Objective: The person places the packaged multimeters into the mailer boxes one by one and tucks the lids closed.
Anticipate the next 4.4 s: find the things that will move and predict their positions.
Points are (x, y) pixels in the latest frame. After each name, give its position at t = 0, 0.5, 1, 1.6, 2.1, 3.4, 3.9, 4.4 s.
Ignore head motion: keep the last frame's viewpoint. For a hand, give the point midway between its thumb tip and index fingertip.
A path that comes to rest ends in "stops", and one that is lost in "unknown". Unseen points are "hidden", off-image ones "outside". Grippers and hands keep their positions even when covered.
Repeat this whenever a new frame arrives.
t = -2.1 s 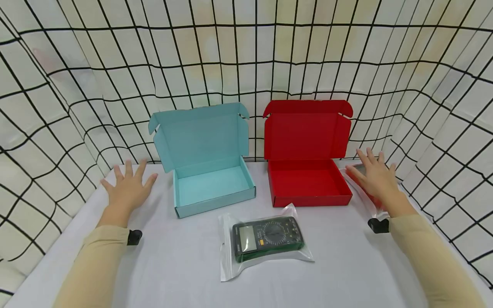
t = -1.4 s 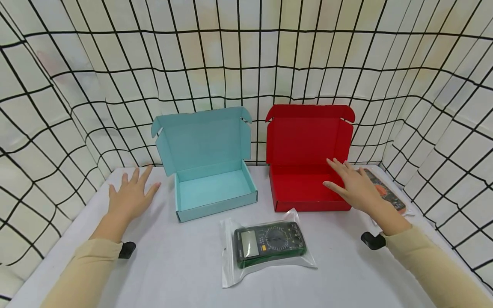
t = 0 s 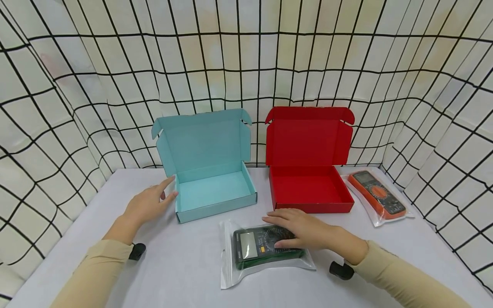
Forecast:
green multimeter in a plastic bag: (268, 246) (268, 246) (268, 246) (268, 246) (267, 241) (255, 213) (250, 203) (239, 198)
right hand: (259, 232) (253, 245) (252, 246) (252, 248) (251, 243) (243, 215) (235, 204) (226, 200)

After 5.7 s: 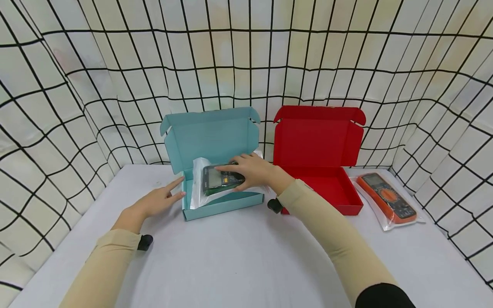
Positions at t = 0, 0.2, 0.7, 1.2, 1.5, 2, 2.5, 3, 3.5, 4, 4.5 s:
green multimeter in a plastic bag: (228, 178) (227, 176) (223, 176) (222, 177) (219, 177) (222, 179) (222, 188) stops
right hand: (216, 180) (214, 178) (212, 180) (212, 181) (209, 181) (210, 184) (210, 190) stops

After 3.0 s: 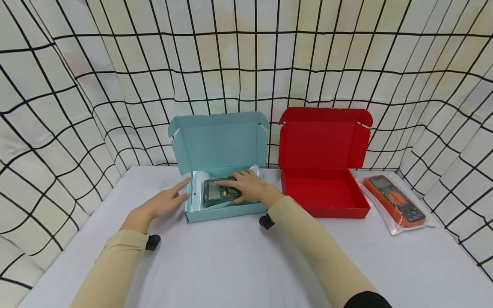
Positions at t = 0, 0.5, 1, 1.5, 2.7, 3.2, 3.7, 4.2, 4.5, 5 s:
left hand: (182, 186) (182, 186) (183, 185) (183, 185) (168, 163) (164, 149) (166, 144) (172, 144) (174, 144) (175, 147)
right hand: (216, 192) (214, 193) (212, 193) (215, 192) (252, 159) (259, 143) (253, 141) (250, 145) (249, 147) (249, 154)

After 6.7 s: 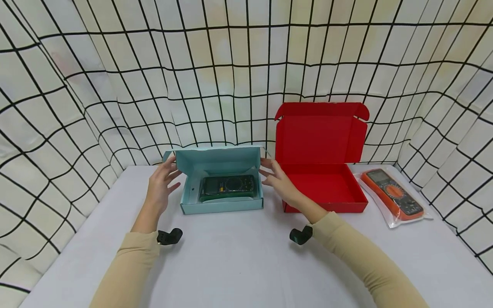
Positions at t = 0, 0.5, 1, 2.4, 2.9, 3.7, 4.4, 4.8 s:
left hand: (165, 159) (160, 158) (167, 152) (177, 171) (177, 172) (177, 178) (178, 174) (181, 174)
right hand: (252, 169) (255, 161) (254, 153) (250, 176) (248, 179) (246, 184) stops

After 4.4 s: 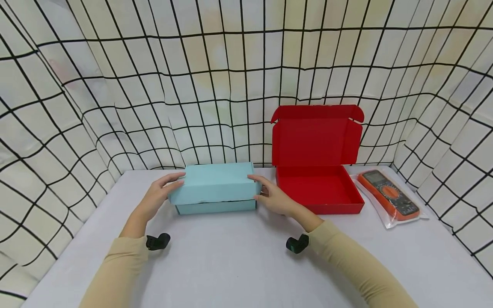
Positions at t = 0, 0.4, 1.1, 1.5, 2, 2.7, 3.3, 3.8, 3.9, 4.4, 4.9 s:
left hand: (176, 178) (178, 177) (182, 185) (186, 185) (192, 182) stops
right hand: (241, 186) (241, 188) (241, 195) (240, 197) (241, 196) (246, 204) stops

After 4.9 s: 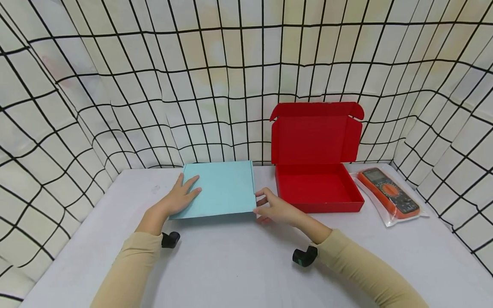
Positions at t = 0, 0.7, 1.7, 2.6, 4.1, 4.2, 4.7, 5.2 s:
right hand: (245, 203) (245, 202) (241, 200) (241, 201) (241, 201) (241, 201) (241, 201) (235, 197)

